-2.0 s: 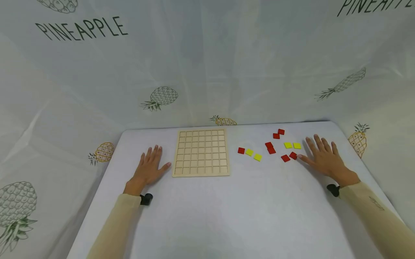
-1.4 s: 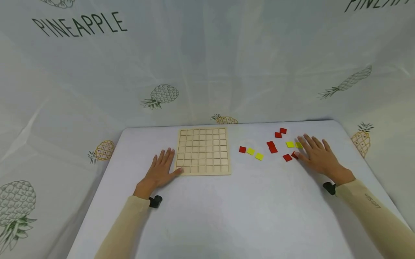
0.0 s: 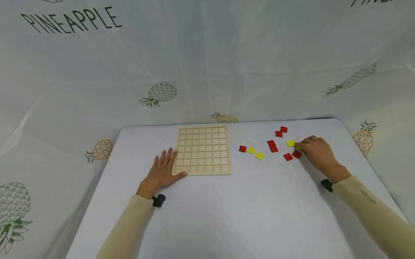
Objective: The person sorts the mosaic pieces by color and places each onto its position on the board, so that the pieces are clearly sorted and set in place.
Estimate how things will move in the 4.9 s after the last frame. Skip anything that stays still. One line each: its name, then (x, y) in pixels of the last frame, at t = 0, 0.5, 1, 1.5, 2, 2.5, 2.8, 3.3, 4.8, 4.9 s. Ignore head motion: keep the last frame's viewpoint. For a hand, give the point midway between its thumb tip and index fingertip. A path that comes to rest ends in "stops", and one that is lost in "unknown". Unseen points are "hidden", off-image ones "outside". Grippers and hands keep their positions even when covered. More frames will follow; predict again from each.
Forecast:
yellow square tile: (298, 147) (293, 139) (266, 140) (234, 143) (210, 147) (194, 148) (186, 147) (180, 147) stops
right hand: (304, 150) (300, 145) (272, 142) (239, 147) (213, 149) (193, 148) (186, 148) (179, 148) (189, 152) (192, 152)

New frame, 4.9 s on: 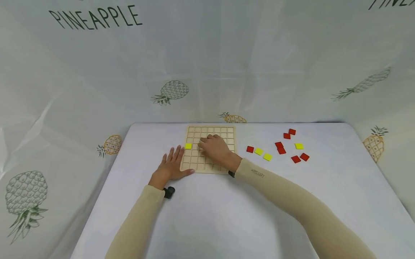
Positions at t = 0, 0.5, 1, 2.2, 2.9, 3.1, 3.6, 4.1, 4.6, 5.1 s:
yellow square tile: (267, 157) (267, 157) hidden (266, 157) (263, 155) (258, 154) (242, 150) (224, 148) (210, 145) (198, 144)
right hand: (201, 150) (218, 152) (239, 157) (269, 162) (267, 161) (261, 158) (243, 153) (225, 150) (210, 146) (198, 146)

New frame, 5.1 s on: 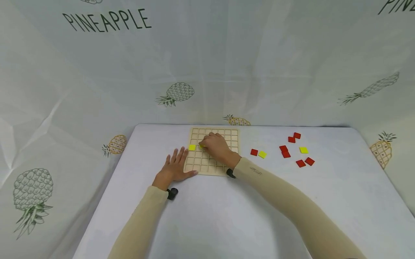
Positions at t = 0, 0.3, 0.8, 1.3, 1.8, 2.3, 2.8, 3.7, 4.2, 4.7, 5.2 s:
yellow square tile: (263, 155) (263, 155) (263, 155) (263, 155) (263, 155) hidden hidden (263, 155) (261, 155) (260, 155) (252, 152)
right hand: (202, 148) (198, 149) (198, 149) (204, 154) (222, 156) (244, 156) (261, 158) (266, 160) (264, 160) (263, 160) (254, 155)

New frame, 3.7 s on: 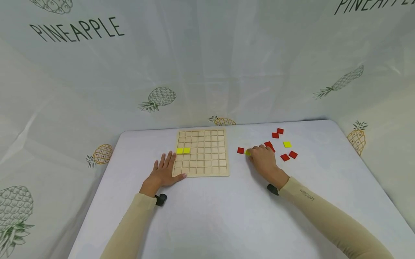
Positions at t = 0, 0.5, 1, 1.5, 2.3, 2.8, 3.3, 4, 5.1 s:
yellow square tile: (248, 153) (246, 153) (246, 153) (238, 150) (204, 149) (194, 150) stops
right hand: (251, 157) (249, 157) (249, 157) (239, 153) (205, 150) (194, 151) (192, 150) (198, 154) (239, 154)

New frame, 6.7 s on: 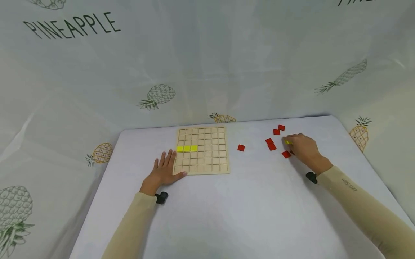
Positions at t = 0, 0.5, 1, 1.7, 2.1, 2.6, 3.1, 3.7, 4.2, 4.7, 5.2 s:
yellow square tile: (288, 142) (284, 142) (260, 143) (228, 149) (216, 150) (203, 148) stops
right hand: (291, 144) (289, 146) (263, 144) (231, 150) (219, 151) (204, 150) (200, 149) (200, 149) (205, 152) (222, 150) (236, 148)

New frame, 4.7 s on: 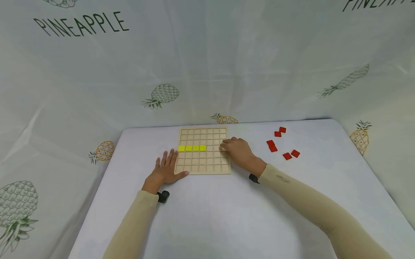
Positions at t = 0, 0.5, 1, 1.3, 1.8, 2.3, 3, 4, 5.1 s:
red square tile: (242, 149) (242, 149) (242, 149) (243, 149) (241, 150) (238, 151) (218, 153) (191, 154) hidden
right hand: (224, 150) (237, 149) (243, 151) (243, 151) (243, 153) (239, 152) (219, 155) (192, 155) (182, 157)

